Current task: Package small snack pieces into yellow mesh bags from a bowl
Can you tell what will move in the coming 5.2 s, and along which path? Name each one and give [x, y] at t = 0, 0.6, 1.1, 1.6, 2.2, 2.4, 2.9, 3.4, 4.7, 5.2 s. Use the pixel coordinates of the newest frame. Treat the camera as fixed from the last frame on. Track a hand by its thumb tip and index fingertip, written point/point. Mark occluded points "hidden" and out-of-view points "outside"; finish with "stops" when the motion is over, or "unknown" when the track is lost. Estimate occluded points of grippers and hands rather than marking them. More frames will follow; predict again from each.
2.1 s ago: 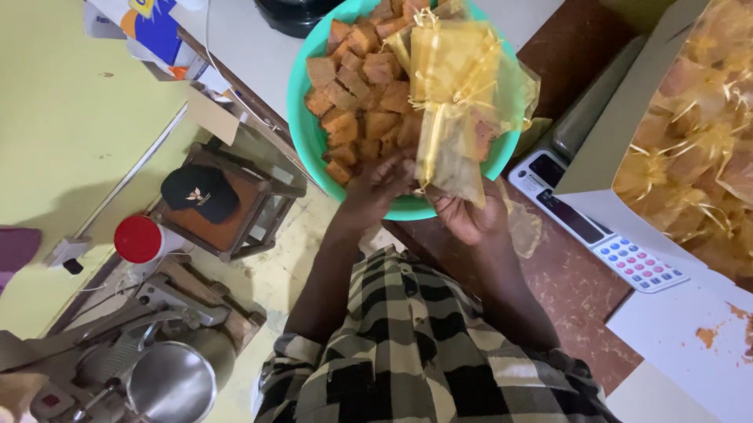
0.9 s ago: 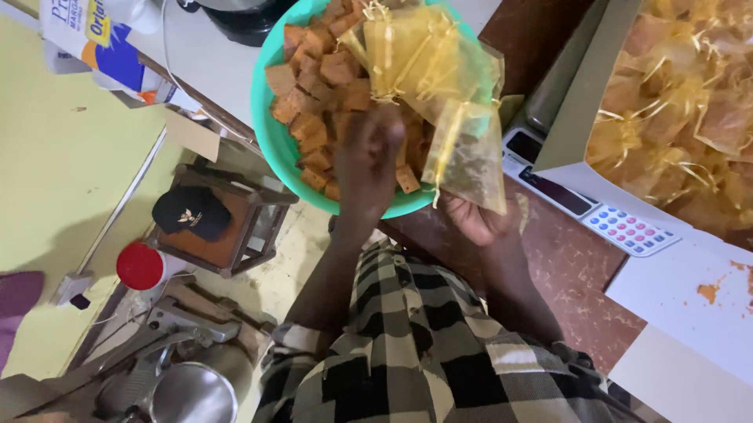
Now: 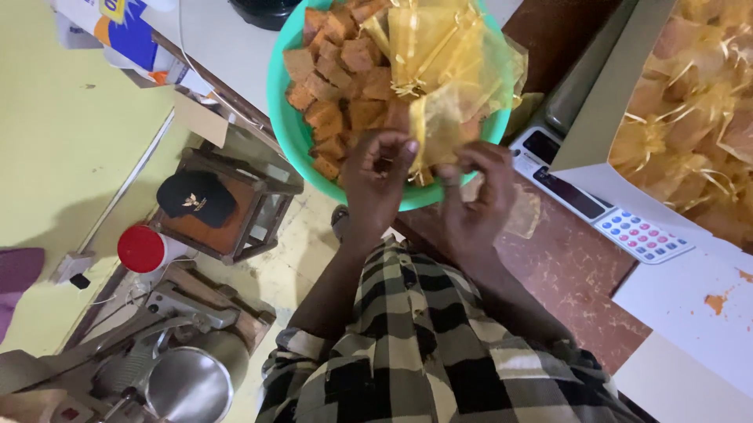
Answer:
yellow mesh drawstring bag: [435, 132] [441, 144] [442, 142] [437, 131] [431, 127] [427, 124] [415, 124] [415, 121] [421, 126] [413, 130]
orange-brown snack cube: hidden hidden hidden hidden hidden hidden hidden [322, 126] [377, 139] [393, 141]
left hand: [415, 141]/[409, 139] [434, 155]/[431, 139] [417, 155]/[416, 142] [415, 149]/[413, 122] [415, 151]/[403, 126] [350, 134]/[335, 115] [342, 159]/[319, 126] [330, 139]/[308, 110] [359, 142]/[354, 116] [400, 156]/[391, 127]
right hand: [439, 166]/[456, 148] [425, 152]/[439, 159] [438, 149]/[440, 149] [429, 151]/[436, 146] [428, 145]/[432, 141] [421, 142]/[426, 137] [410, 144]/[415, 139] [408, 142]/[414, 136] [407, 139]/[410, 135] [409, 153]/[404, 146]

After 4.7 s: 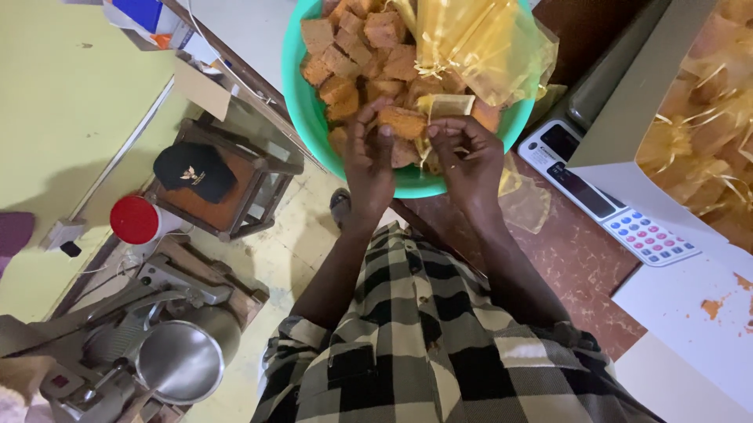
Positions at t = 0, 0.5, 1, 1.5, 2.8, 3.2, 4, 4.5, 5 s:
yellow mesh drawstring bag: [447, 113] [440, 117] [425, 139] [430, 152] [422, 134] [427, 71] [427, 99] [419, 121] [406, 133]
orange-brown snack cube: [401, 122] [418, 126] [416, 127] [420, 140] [410, 128] [424, 73] [424, 100] [419, 124] [406, 136]
left hand: [383, 125]/[380, 96] [423, 143]/[418, 111] [407, 145]/[396, 110] [413, 148]/[414, 104] [391, 131]/[382, 119] [366, 71]/[353, 62] [369, 106]/[372, 129] [352, 97]/[365, 105] [334, 89]/[348, 106]
right hand: [431, 126]/[434, 121] [433, 140]/[428, 133] [430, 143]/[429, 134] [442, 131]/[440, 126] [458, 91]/[454, 104] [497, 49]/[486, 57] [505, 65]/[494, 76] [494, 79]/[496, 94] [476, 83]/[475, 89]

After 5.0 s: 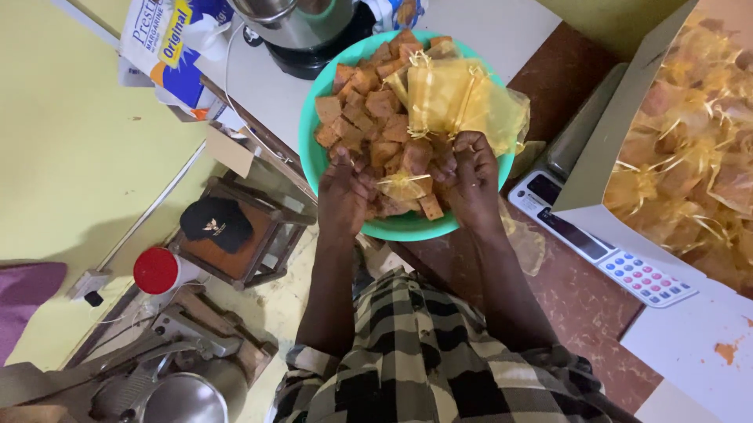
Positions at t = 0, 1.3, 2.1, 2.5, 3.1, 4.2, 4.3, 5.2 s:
yellow mesh drawstring bag: [402, 186] [439, 180] hidden hidden hidden hidden hidden hidden
orange-brown snack cube: [402, 188] [432, 182] hidden hidden hidden hidden hidden hidden
yellow mesh drawstring bag: hidden hidden hidden hidden [506, 112] [442, 165] [424, 179] [408, 190]
left hand: [342, 151]/[354, 165] [355, 165]/[356, 168] [378, 159]/[382, 165] [371, 164]/[369, 167] [350, 171]/[350, 173] [397, 186]/[389, 175] [411, 192]/[394, 177] [406, 177]/[402, 180]
right hand: [458, 145]/[458, 149] [449, 178]/[443, 177] unknown

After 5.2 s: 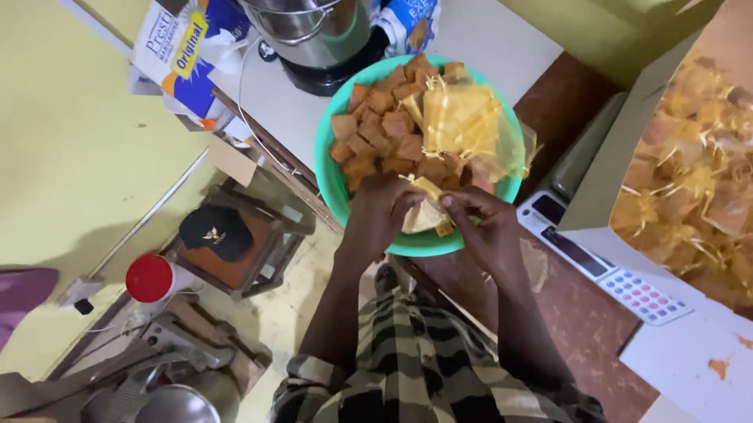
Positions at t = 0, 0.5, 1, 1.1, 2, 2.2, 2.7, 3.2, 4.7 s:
yellow mesh drawstring bag: [426, 206] [430, 179] [416, 185] [411, 186] [443, 193] [461, 189] [445, 191] [418, 181] [426, 184]
orange-brown snack cube: [398, 123] [398, 123] [398, 123] [398, 123] [398, 123] [398, 123] [388, 133] [415, 205] [416, 200]
left hand: [425, 193]/[419, 196] [440, 201]/[429, 190] [408, 196]/[409, 189] [407, 203]/[396, 186] [403, 184]/[391, 156] [387, 140]/[382, 119] [393, 140]/[380, 128] [419, 217]/[413, 182] [408, 210]/[401, 190]
right hand: [443, 198]/[442, 194] [440, 192]/[445, 194] [431, 199]/[430, 188] [430, 190]/[431, 181] [477, 194]/[476, 186] [497, 192]/[494, 190] [466, 191]/[466, 182] [433, 200]/[430, 191] [412, 225]/[424, 193]

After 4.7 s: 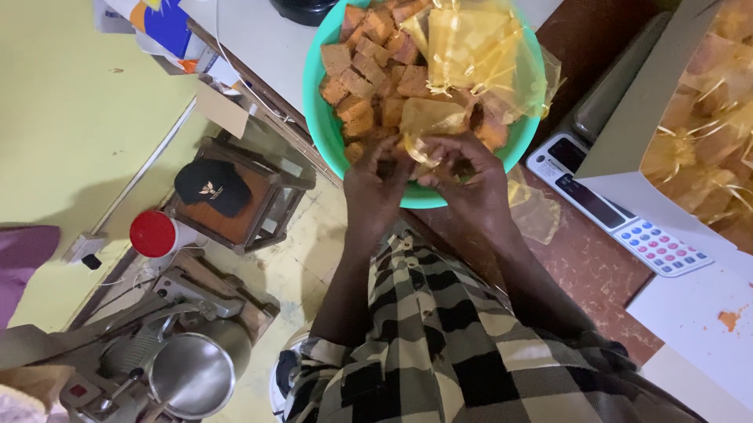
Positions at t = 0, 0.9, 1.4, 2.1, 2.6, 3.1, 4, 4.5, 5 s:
yellow mesh drawstring bag: [431, 127] [431, 140] [428, 138] [432, 138] [428, 162] [411, 158] [648, 122] hidden hidden
orange-brown snack cube: [419, 146] [424, 139] [425, 138] [430, 140] [428, 164] [411, 160] [626, 122] hidden hidden
left hand: [410, 158]/[402, 134] [406, 148]/[403, 130] [406, 140]/[406, 137] [363, 138]/[363, 136] [389, 136]/[393, 137] [372, 139]/[377, 142] [359, 153]/[362, 135] [394, 132]/[391, 125] [384, 131]/[381, 125]
right hand: [414, 175]/[428, 137] [432, 153]/[437, 132] [460, 133]/[444, 136] [505, 108]/[484, 146] [465, 126]/[447, 135] [405, 190]/[417, 129] [642, 124]/[661, 101] unknown

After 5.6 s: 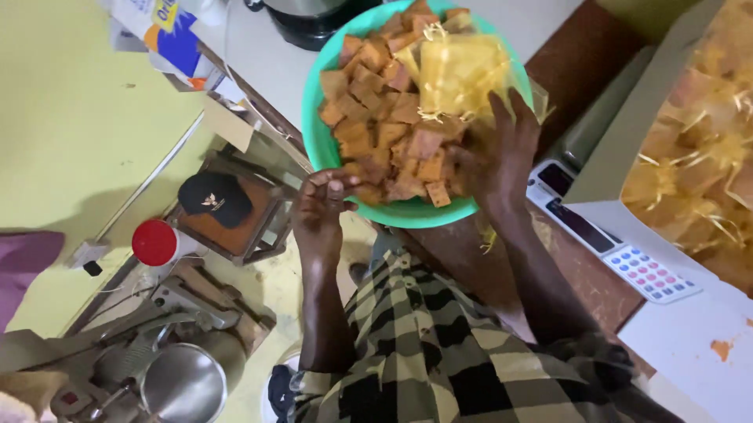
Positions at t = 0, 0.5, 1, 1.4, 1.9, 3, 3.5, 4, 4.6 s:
yellow mesh drawstring bag: hidden hidden hidden [509, 104] [481, 111] [410, 154] [415, 171] [414, 161] [414, 182]
left hand: [336, 180]/[338, 172] [354, 176]/[357, 171] [355, 167]/[362, 161] [359, 171]/[367, 163] [368, 159]/[372, 152] [396, 154]/[393, 144] [385, 166]/[390, 161] [414, 174]/[410, 171] [415, 176]/[412, 174]
right hand: [456, 146]/[491, 95] [511, 127]/[511, 124] [496, 134]/[498, 126] [492, 142]/[502, 127] [493, 129]/[492, 122] [437, 153]/[446, 170] [436, 160]/[439, 165] [408, 188]/[425, 167] [419, 186]/[417, 169]

